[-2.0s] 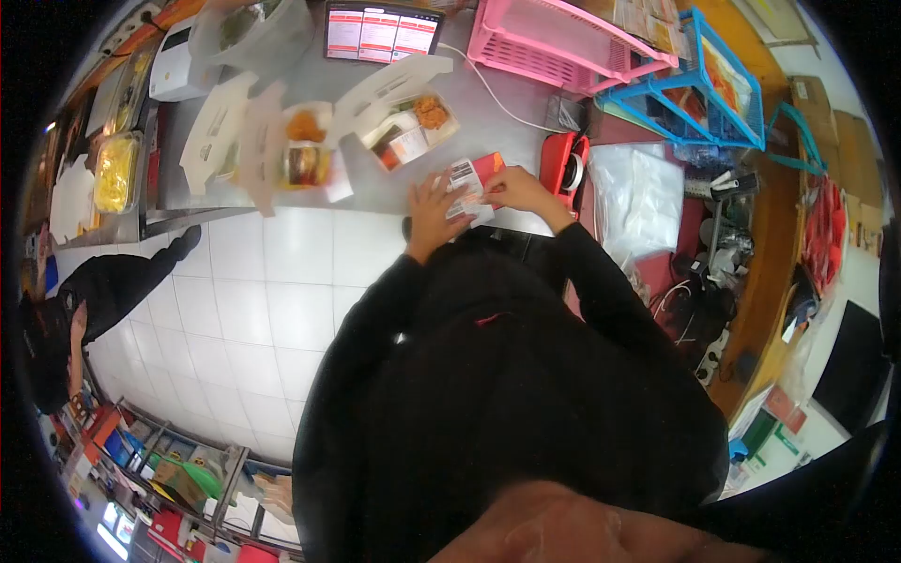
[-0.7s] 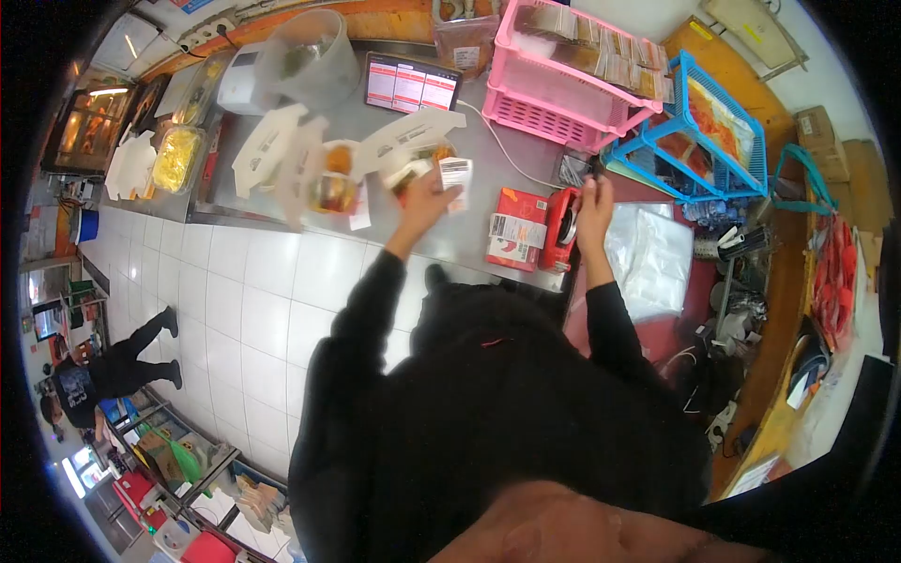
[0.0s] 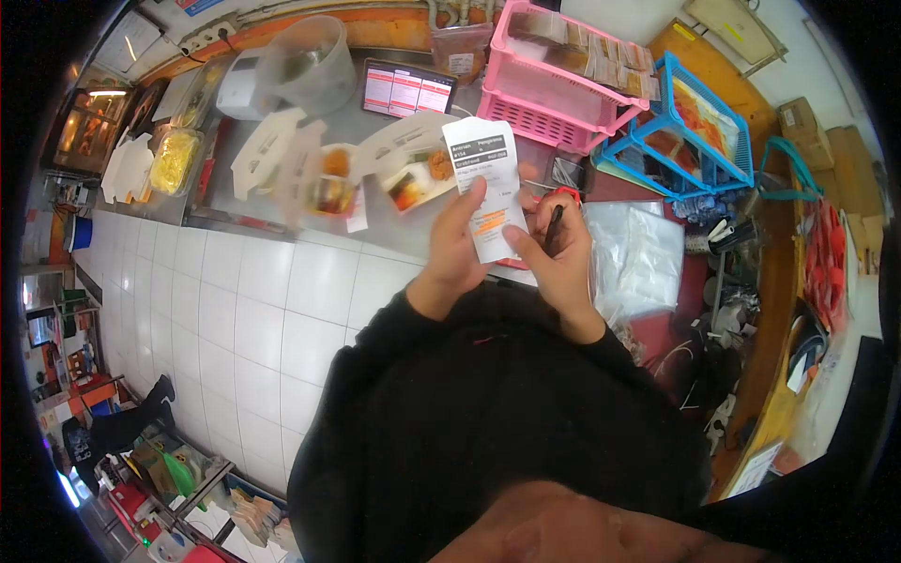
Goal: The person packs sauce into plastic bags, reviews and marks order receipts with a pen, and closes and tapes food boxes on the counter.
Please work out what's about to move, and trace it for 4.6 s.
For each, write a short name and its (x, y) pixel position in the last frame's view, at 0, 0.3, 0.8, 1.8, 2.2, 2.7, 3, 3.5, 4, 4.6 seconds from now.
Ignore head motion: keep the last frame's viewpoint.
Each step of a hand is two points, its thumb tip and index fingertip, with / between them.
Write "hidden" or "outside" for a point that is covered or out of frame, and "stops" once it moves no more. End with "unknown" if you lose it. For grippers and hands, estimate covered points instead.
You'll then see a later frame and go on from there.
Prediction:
white receipt with orange highlights: (487, 190) (466, 186) (460, 189) (455, 188) (452, 183) (442, 182) (421, 180) (445, 168) (465, 176) (455, 170)
black pen: (553, 228) (597, 237) (616, 234) (572, 252) (579, 249) (645, 194) (592, 196) hidden hidden hidden
cream and red food box: (420, 177) (420, 177) (420, 177) (420, 177) (420, 177) (420, 177) (420, 177) (420, 177) (412, 171) (410, 220)
left hand: (475, 178)/(508, 153) (441, 170)/(478, 151) (419, 168)/(482, 147) (417, 167)/(479, 145) (414, 163)/(474, 139) (401, 163)/(459, 132) (372, 164)/(430, 132) (415, 148)/(459, 132) (403, 186)/(383, 179) (390, 247)/(373, 233)
right hand: (511, 229)/(531, 215) (611, 201)/(568, 196) (577, 226)/(571, 202) (491, 232)/(497, 222) (499, 237)/(504, 229) (584, 162)/(588, 162) (574, 192)/(577, 192) (520, 174)/(519, 158) (469, 178)/(475, 165) (438, 194)/(441, 197)

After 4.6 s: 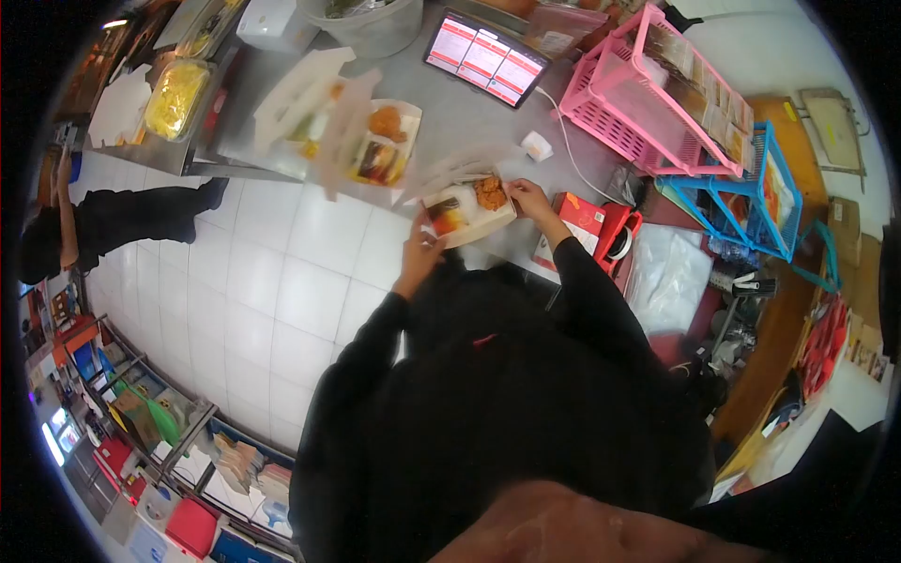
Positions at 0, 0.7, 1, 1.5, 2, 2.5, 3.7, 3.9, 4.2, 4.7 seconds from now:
cream and red food box: (469, 207) (475, 213) (484, 221) (478, 218) (482, 216) (502, 238) (519, 224) (521, 225) (509, 218) (486, 234)
left hand: (447, 238)/(426, 215) (451, 223)/(438, 205) (443, 197)/(443, 206) (450, 204)/(436, 193) (460, 242)/(490, 226) (479, 257)/(493, 210) (497, 246)/(500, 192) (508, 250)/(490, 192) (503, 244)/(470, 196) (477, 242)/(467, 207)
right hand: (504, 184)/(503, 185) (499, 211)/(508, 187) (526, 206)/(523, 205) (506, 213)/(520, 203) (489, 249)/(482, 205) (491, 257)/(506, 219) (589, 293)/(590, 295) (554, 284)/(553, 290) (510, 237)/(524, 252) (519, 196)/(524, 193)

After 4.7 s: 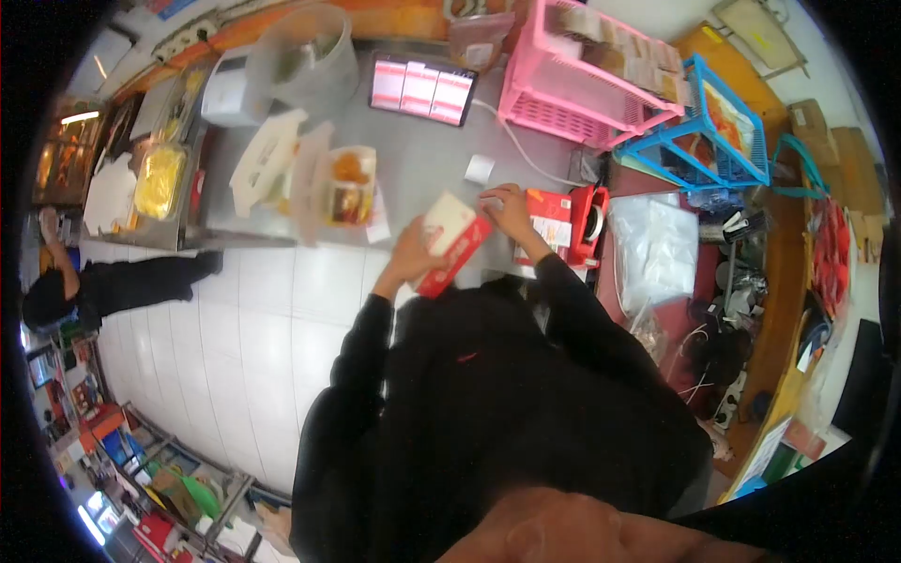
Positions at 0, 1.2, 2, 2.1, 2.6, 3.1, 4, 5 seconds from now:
white receipt with orange highlights: (480, 169) (508, 218) (458, 196) (455, 198) (459, 220) (468, 220) (460, 223) (500, 162)
cream and red food box: (450, 242) (474, 238) (474, 238) (474, 238) (472, 225) (466, 227) (465, 225) (495, 170)
left hand: (445, 253)/(430, 224) (534, 230)/(540, 206) (473, 224)/(451, 176) (459, 217)/(448, 172) (471, 236)/(459, 204) (464, 254)/(456, 212) (461, 253)/(453, 203) (464, 222)/(444, 192)
right hand: (478, 203)/(482, 199) (594, 249)/(588, 248) (583, 295)/(591, 297) (573, 295)/(578, 302) (532, 262)/(534, 267) (491, 207)/(494, 211) (456, 240)/(471, 225) (527, 353)/(525, 342)

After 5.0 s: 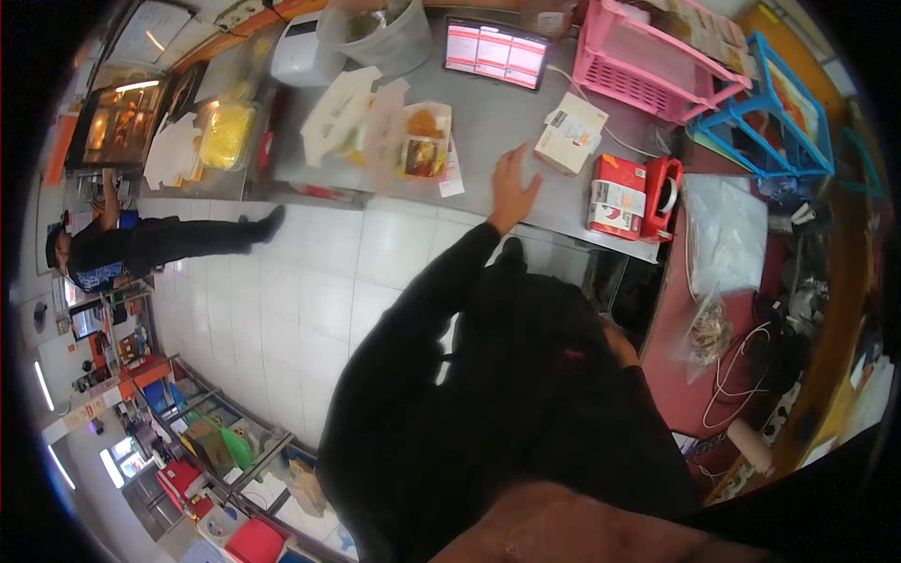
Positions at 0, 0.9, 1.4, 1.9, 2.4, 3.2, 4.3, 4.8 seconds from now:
white receipt with orange highlights: (450, 173) (499, 192) (566, 217) (456, 133) (498, 113) (538, 145) (490, 117) (513, 159)
open food box with fried chicken: (424, 141) (424, 141) (424, 141) (438, 141) (444, 135) stops
clear packet of brown sauce: hidden hidden hidden hidden hidden hidden (537, 120) (592, 212)
clear packet of brown sauce: hidden hidden hidden hidden hidden hidden (513, 170) (606, 253)
left hand: (540, 177)/(521, 145) (502, 219)/(508, 206) (546, 248)/(534, 202) (400, 156)/(398, 121) (493, 121)/(516, 117) (525, 136)/(540, 122) (511, 137)/(500, 115) (549, 170)/(541, 160)
right hand: (592, 326)/(591, 315) (618, 366)/(618, 356) (565, 224)/(565, 212) (463, 142)/(469, 124) (543, 177)/(585, 135) (717, 347)/(718, 348) (549, 137)/(574, 113) (600, 225)/(608, 184)

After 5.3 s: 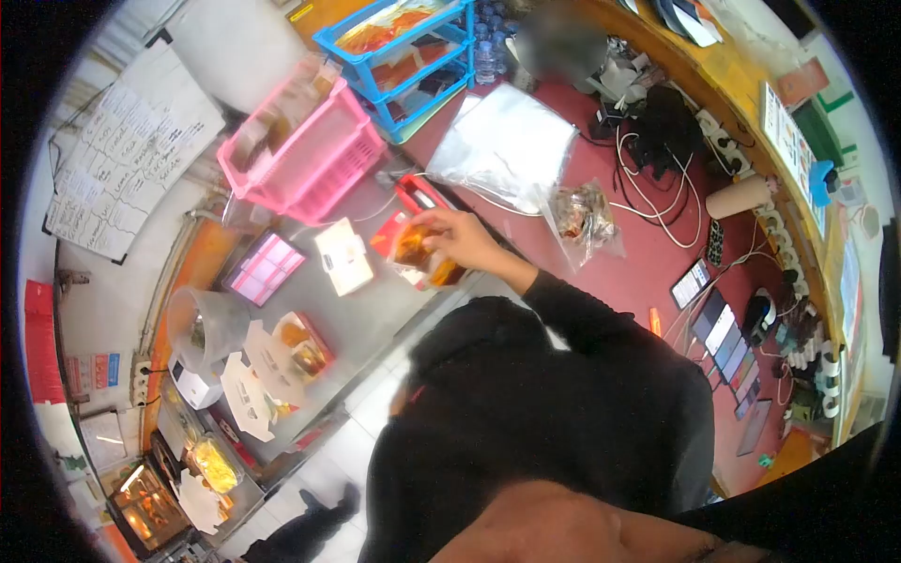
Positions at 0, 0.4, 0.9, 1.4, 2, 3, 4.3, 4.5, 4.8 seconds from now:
white receipt with orange highlights: (313, 330) (319, 317) (325, 302) stops
clear packet of brown sauce: (412, 248) (441, 237) (464, 239) (447, 251) hidden (465, 534) (350, 381) (318, 339) (312, 282)
clear packet of brown sauce: (446, 269) (466, 265) (481, 274) (449, 282) (509, 374) (464, 549) (420, 403) (440, 341) (449, 216)
left hand: (412, 372)/(410, 368) (335, 323)/(329, 322) (316, 297)/(294, 309) (452, 252)/(451, 242) (514, 360)/(520, 347) (479, 548)/(475, 541) (360, 401)/(371, 395) (326, 339)/(339, 336) (312, 273)/(323, 265)
right hand: (429, 244)/(416, 225) (452, 237)/(442, 218) (477, 245)/(465, 224) (475, 261)/(473, 239) (523, 368)/(523, 366) outside/(477, 559) (385, 425)/(391, 410) (409, 345)/(411, 333) (429, 215)/(430, 205)

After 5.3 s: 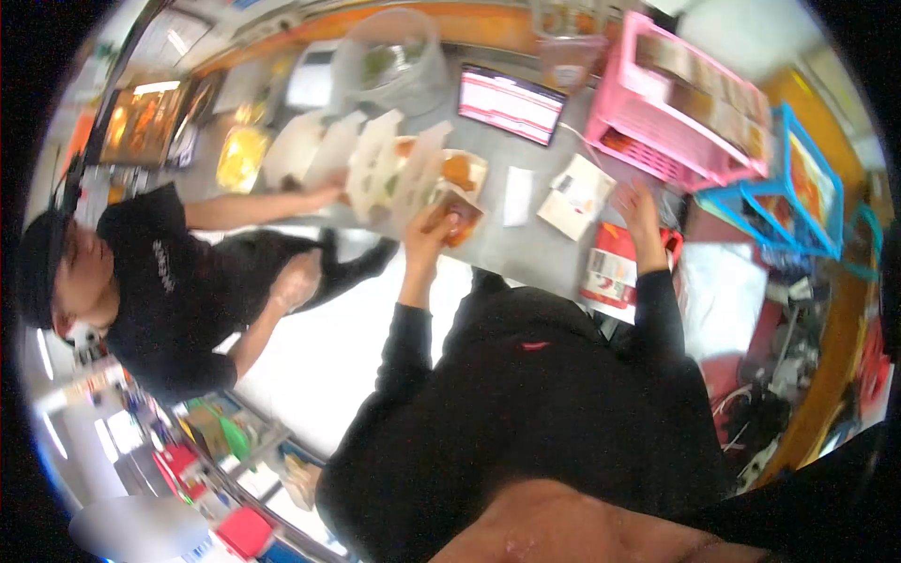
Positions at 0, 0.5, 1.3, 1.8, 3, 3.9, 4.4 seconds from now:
black pen: hidden hidden hidden hidden (666, 236) (562, 302) (565, 303)
white receipt with orange highlights: (517, 196) (517, 196) (517, 196) (510, 193) (484, 216) (473, 215) (467, 211)
clear packet of brown sauce: (455, 218) (374, 180) (398, 167) (398, 167) hidden hidden hidden
left hand: (451, 218)/(443, 203) (378, 187)/(371, 175) (396, 223)/(396, 206) (440, 263)/(444, 251) (407, 172)/(536, 168) (391, 180)/(517, 168) (394, 171)/(493, 145)
right hand: (637, 182)/(628, 180) (542, 231)/(541, 231) (496, 287)/(496, 276) (503, 215)/(507, 215) (672, 232)/(686, 230) (479, 256)/(484, 259) (493, 265)/(500, 270)

